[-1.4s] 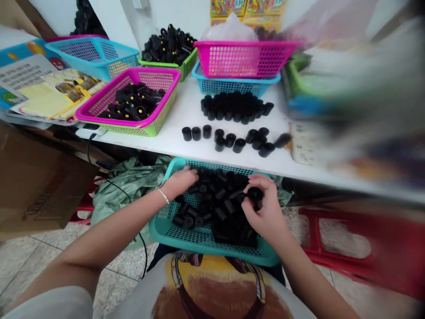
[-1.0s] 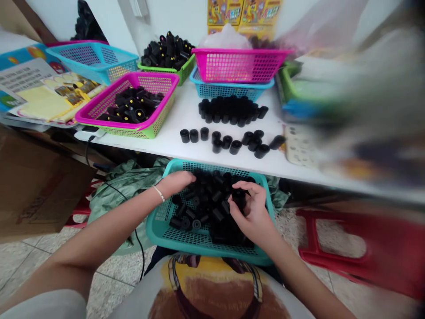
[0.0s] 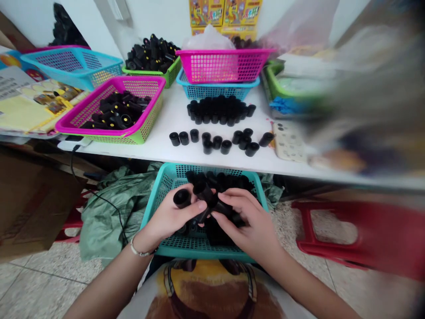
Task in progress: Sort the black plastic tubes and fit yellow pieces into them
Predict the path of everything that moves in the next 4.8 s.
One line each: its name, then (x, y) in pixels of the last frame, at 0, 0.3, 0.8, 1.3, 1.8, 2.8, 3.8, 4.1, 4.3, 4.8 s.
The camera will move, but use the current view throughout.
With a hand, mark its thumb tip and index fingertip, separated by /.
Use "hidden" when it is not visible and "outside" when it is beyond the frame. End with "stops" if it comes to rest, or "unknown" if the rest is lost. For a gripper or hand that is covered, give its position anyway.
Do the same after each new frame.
black plastic tube: (223, 209) (223, 209) (227, 215) (231, 209) (234, 202) (235, 149) stops
black plastic tube: (203, 191) (207, 195) (207, 198) (209, 199) (210, 194) (197, 195) (207, 195) (206, 206) (204, 215) (261, 156)
black plastic tube: (182, 198) (184, 199) (188, 215) (188, 215) (180, 208) (173, 194) (195, 201) (196, 217) (197, 224) hidden
left hand: (206, 203)/(195, 202) (209, 204)/(194, 206) (203, 209)/(196, 215) (207, 208)/(197, 214) (205, 203)/(192, 211) (204, 206)/(185, 198) (208, 214)/(200, 200) (207, 246)/(205, 214) (209, 254)/(210, 221) (204, 193)/(203, 179)
right hand: (220, 213)/(218, 199) (219, 214)/(214, 191) (221, 221)/(210, 187) (226, 214)/(219, 186) (230, 208)/(229, 184) (234, 156)/(240, 143) (208, 198)/(200, 181) (212, 209)/(199, 195) (209, 223)/(197, 206) (262, 160)/(258, 149)

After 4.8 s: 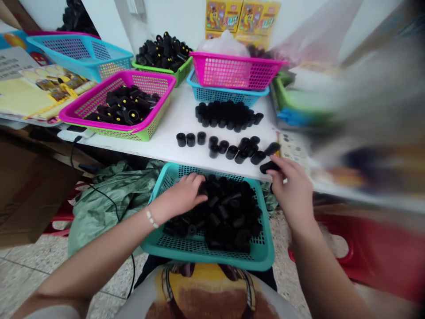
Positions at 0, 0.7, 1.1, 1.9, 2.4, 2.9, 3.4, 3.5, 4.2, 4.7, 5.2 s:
black plastic tube: (269, 167) (216, 193) (226, 190) (244, 214) (254, 213) (241, 215) (264, 184) (274, 169) (264, 155) stops
black plastic tube: hidden hidden hidden (221, 207) (221, 202) (225, 213) (219, 211) (214, 210) (214, 218) (264, 216) (260, 214)
black plastic tube: hidden hidden (200, 189) (206, 213) (198, 210) (201, 218) (195, 208) (189, 208) (193, 216) hidden hidden
left hand: (208, 198)/(207, 184) (215, 201)/(215, 191) (204, 193)/(206, 189) (217, 215)/(228, 196) (214, 208)/(221, 195) (216, 220)/(223, 202) (216, 217)/(203, 180) (212, 217)/(197, 178) (212, 227)/(204, 213) (214, 183)/(218, 183) (216, 190)/(221, 187)
right hand: (270, 171)/(266, 159) (217, 198)/(213, 191) (225, 193)/(221, 183) (231, 220)/(237, 209) (243, 218)/(245, 194) (243, 220)/(243, 210) (260, 187)/(267, 175) (268, 172)/(279, 169) (212, 231)/(212, 223) (263, 220)/(279, 207) (260, 217)/(262, 205)

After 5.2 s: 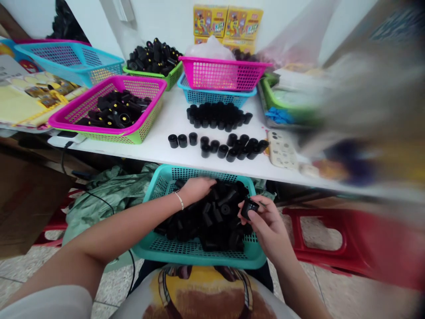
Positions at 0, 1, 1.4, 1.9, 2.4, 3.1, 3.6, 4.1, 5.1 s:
black plastic tube: (250, 209) (226, 209) (221, 212) (270, 164) hidden hidden (219, 217) (219, 220) hidden
black plastic tube: hidden (205, 205) (203, 211) (162, 197) (158, 196) (179, 202) (196, 221) (200, 231) (171, 142)
left hand: (210, 189)/(215, 185) (199, 202)/(204, 198) (200, 206)/(208, 204) (168, 200)/(159, 186) (165, 202)/(159, 193) (184, 210)/(181, 194) (206, 233)/(213, 209) (208, 246)/(216, 215) (230, 200)/(230, 195)
right hand: (250, 211)/(252, 199) (222, 219)/(220, 203) (217, 222)/(216, 204) (264, 170)/(271, 159) (239, 187)/(236, 184) (234, 211)/(226, 200) (221, 226)/(214, 209) (209, 255)/(201, 216) (240, 208)/(240, 195)

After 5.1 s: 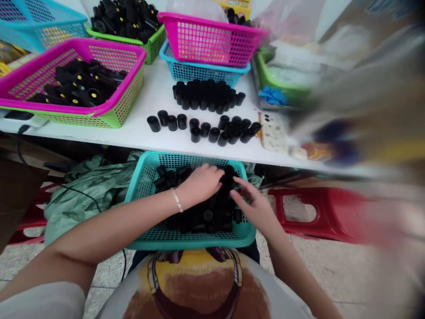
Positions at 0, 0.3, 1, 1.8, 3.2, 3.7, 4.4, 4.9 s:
black plastic tube: hidden (250, 188) (239, 194) (254, 142) (259, 140) stops
black plastic tube: hidden hidden hidden hidden (242, 203) (217, 209) (222, 211) (225, 213)
black plastic tube: hidden hidden hidden hidden (212, 195) (202, 206) (183, 188) (205, 205)
left hand: (222, 185)/(222, 180) (226, 184)/(221, 186) (231, 200)/(223, 198) (228, 207)/(223, 210) (215, 202)/(214, 192) (212, 214)/(210, 203) (193, 196)/(189, 183) (211, 215)/(207, 198)
right hand: (232, 192)/(231, 179) (257, 185)/(252, 185) (240, 196)/(243, 191) (252, 147)/(265, 133) (237, 208)/(236, 196) (220, 224)/(218, 206) (221, 212)/(232, 214) (222, 220)/(216, 202)

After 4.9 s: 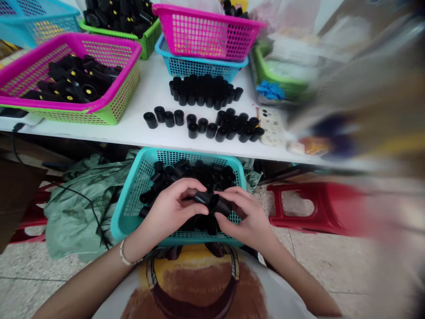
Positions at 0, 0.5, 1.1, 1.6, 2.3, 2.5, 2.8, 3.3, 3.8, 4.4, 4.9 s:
black plastic tube: (222, 206) (215, 204) (250, 136) (241, 131) (241, 131) (241, 131) (241, 131) (241, 131) (241, 131) hidden hidden
black plastic tube: (203, 199) (202, 206) (209, 190) hidden hidden hidden hidden hidden hidden hidden hidden
black plastic tube: hidden hidden hidden hidden (224, 192) (224, 196) (228, 196) (216, 199) (228, 175) (239, 136) (239, 136)
black plastic tube: hidden hidden hidden hidden (202, 192) (191, 195) (187, 181) (201, 192) (203, 189) (183, 174) (195, 185)
left hand: (208, 209)/(204, 192) (215, 218)/(221, 200) (213, 194)/(221, 185) (231, 194)/(245, 177) (221, 200)/(213, 169) (212, 197)/(207, 179) (201, 183)/(197, 171) (198, 170)/(201, 182) (202, 176)/(206, 178) (192, 179)/(185, 168) (200, 194)/(198, 179)
right hand: (219, 214)/(213, 196) (209, 212)/(205, 200) (242, 142)/(255, 135) (250, 154)/(255, 145) (221, 208)/(222, 186) (221, 208)/(229, 196) (228, 207)/(236, 186) (211, 209)/(220, 210) (235, 181)/(230, 158) (214, 199)/(211, 186) (212, 205)/(213, 186)

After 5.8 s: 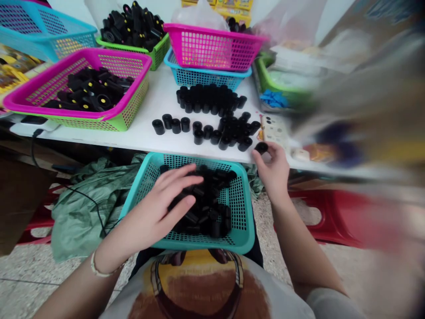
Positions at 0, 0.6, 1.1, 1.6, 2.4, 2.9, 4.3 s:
black plastic tube: hidden hidden (195, 190) (194, 196) (188, 196) (148, 130) (148, 131)
black plastic tube: (262, 148) (252, 143) stops
left hand: (189, 201)/(204, 179) (223, 207)/(220, 207) (193, 199)/(202, 185) (193, 204)/(201, 190) (194, 202)/(198, 186) (159, 137)/(138, 115) (208, 215)/(207, 193)
right hand: (253, 151)/(262, 143) (234, 213)/(230, 213) (220, 216)/(215, 209) (218, 208)/(212, 194) (218, 199)/(213, 177) (226, 231)/(216, 226) (224, 209)/(224, 194)

